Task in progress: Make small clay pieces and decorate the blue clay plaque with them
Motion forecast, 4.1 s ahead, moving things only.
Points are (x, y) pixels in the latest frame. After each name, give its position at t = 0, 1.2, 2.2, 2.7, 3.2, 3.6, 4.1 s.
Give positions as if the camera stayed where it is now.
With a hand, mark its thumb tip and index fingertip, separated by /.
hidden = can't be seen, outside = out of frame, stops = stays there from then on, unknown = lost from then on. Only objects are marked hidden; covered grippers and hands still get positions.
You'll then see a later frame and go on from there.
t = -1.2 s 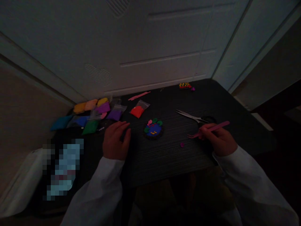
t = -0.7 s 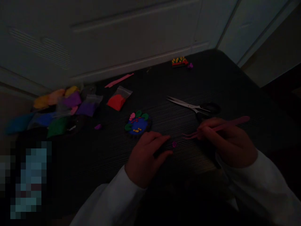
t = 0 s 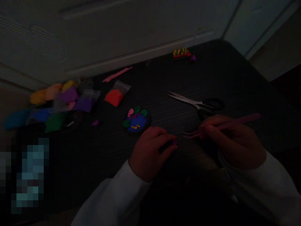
pink plastic tweezers: (222, 126) (220, 127) (151, 98) (149, 110) (146, 111) (149, 112) (161, 102)
small purple clay flower: (175, 143) (176, 142) (132, 126) (135, 131) (132, 130) (129, 130) (139, 121)
left hand: (176, 146)/(177, 138) (177, 148)/(177, 138) (129, 131)/(131, 123) (132, 135)/(135, 128) (132, 136)/(135, 128) (132, 135)/(134, 124) (120, 128)/(125, 122)
right hand: (207, 129)/(203, 131) (206, 130)/(201, 133) (142, 113)/(134, 107) (143, 122)/(133, 116) (142, 124)/(128, 118) (146, 124)/(133, 117) (152, 116)/(146, 107)

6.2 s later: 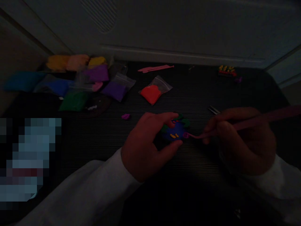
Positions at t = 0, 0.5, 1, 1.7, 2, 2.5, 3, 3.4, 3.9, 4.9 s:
pink plastic tweezers: (245, 124) (245, 135) (247, 138) (246, 145) (246, 146) (254, 147) (253, 143) (252, 137) (250, 132) (239, 126)
small purple clay flower: (186, 135) (187, 143) (183, 138) (184, 142) (184, 143) (185, 143) (185, 145) hidden hidden hidden
left hand: (176, 141)/(177, 116) (186, 148)/(188, 117) (178, 142)/(191, 122) (179, 143)/(193, 125) (180, 146)/(194, 125) (181, 148)/(194, 128) (181, 148)/(195, 133) (181, 148)/(196, 135) (179, 149)/(196, 136) (178, 148)/(194, 133)
right hand: (219, 129)/(218, 118) (234, 135)/(231, 127) (229, 139)/(233, 125) (219, 148)/(215, 138) (222, 148)/(222, 136) (225, 151)/(228, 139) (220, 147)/(225, 131) (216, 144)/(219, 128) (217, 141)/(220, 126) (216, 133)/(214, 122)

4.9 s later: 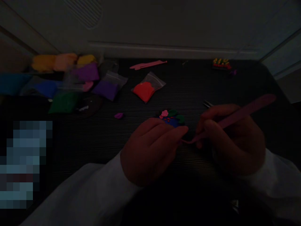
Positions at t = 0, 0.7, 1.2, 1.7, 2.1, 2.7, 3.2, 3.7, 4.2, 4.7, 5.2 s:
pink plastic tweezers: (229, 121) (207, 104) (206, 104) (205, 103) (208, 105) (205, 106) (203, 106) (202, 106) (219, 100) (210, 106) (211, 104)
left hand: (172, 145)/(186, 129) (167, 133)/(173, 127) (170, 136)/(177, 128) (172, 138)/(178, 127) (173, 139)/(179, 128) (175, 139)/(179, 128) (174, 138)/(179, 126) stops
right hand: (207, 128)/(204, 117) (193, 110)/(190, 104) (193, 109)/(190, 104) (192, 110)/(189, 104) (192, 112)/(189, 105) (190, 113)/(186, 107) (190, 112)/(185, 108) (189, 112)/(186, 108) (202, 107)/(197, 100) (194, 112)/(190, 107) (196, 111)/(192, 106)

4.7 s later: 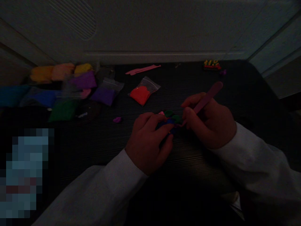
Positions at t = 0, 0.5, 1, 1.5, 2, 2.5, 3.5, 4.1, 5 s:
pink plastic tweezers: (200, 105) (202, 104) (203, 102) (204, 101) (206, 99) (196, 104) stops
right hand: (187, 112)/(182, 107) (188, 111)/(184, 106) (189, 109)/(185, 103) (189, 107)/(185, 99) (193, 105)/(190, 100) (186, 102)/(188, 99) (185, 101)/(187, 100) (185, 103)/(186, 101) (185, 105)/(185, 103)

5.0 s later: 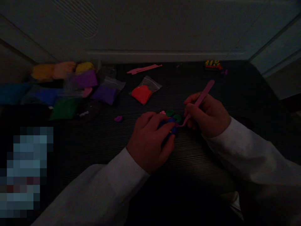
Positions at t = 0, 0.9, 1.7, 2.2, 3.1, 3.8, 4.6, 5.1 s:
pink plastic tweezers: (197, 104) (224, 139) (214, 147) (220, 142) (215, 141) (215, 137) (224, 140) (214, 154)
left hand: (172, 137)/(177, 124) (173, 140)/(175, 134) (173, 140)/(178, 136) (175, 141)/(178, 135) (176, 142)/(180, 131) (177, 143)/(182, 128) (168, 139)/(172, 133) (161, 145)/(165, 137)
right hand: (186, 105)/(186, 103) (208, 140)/(203, 133) (200, 148)/(194, 149) (205, 141)/(199, 139) (201, 141)/(196, 138) (201, 137)/(195, 134) (207, 140)/(201, 136) (200, 154)/(193, 153)

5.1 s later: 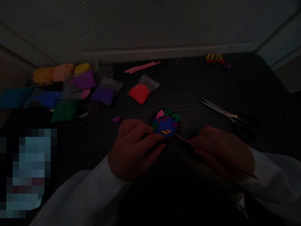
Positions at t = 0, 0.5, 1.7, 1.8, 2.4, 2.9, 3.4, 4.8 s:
pink plastic tweezers: (214, 155) (213, 155) (214, 152) (215, 151) (217, 149) (220, 145) (228, 129) (201, 90)
left hand: (160, 145)/(164, 137) (160, 143)/(164, 137) (164, 144)/(168, 136) (159, 142)/(163, 135) (155, 141)/(160, 137) (152, 138)/(155, 134) (151, 138)/(155, 135) (151, 126)/(150, 120)
right hand: (200, 155)/(192, 155) (198, 156)/(193, 155) (197, 150)/(192, 150) (198, 150)/(192, 148) (202, 149)/(196, 147) (203, 145)/(197, 142) (211, 130)/(206, 126) (195, 87)/(190, 88)

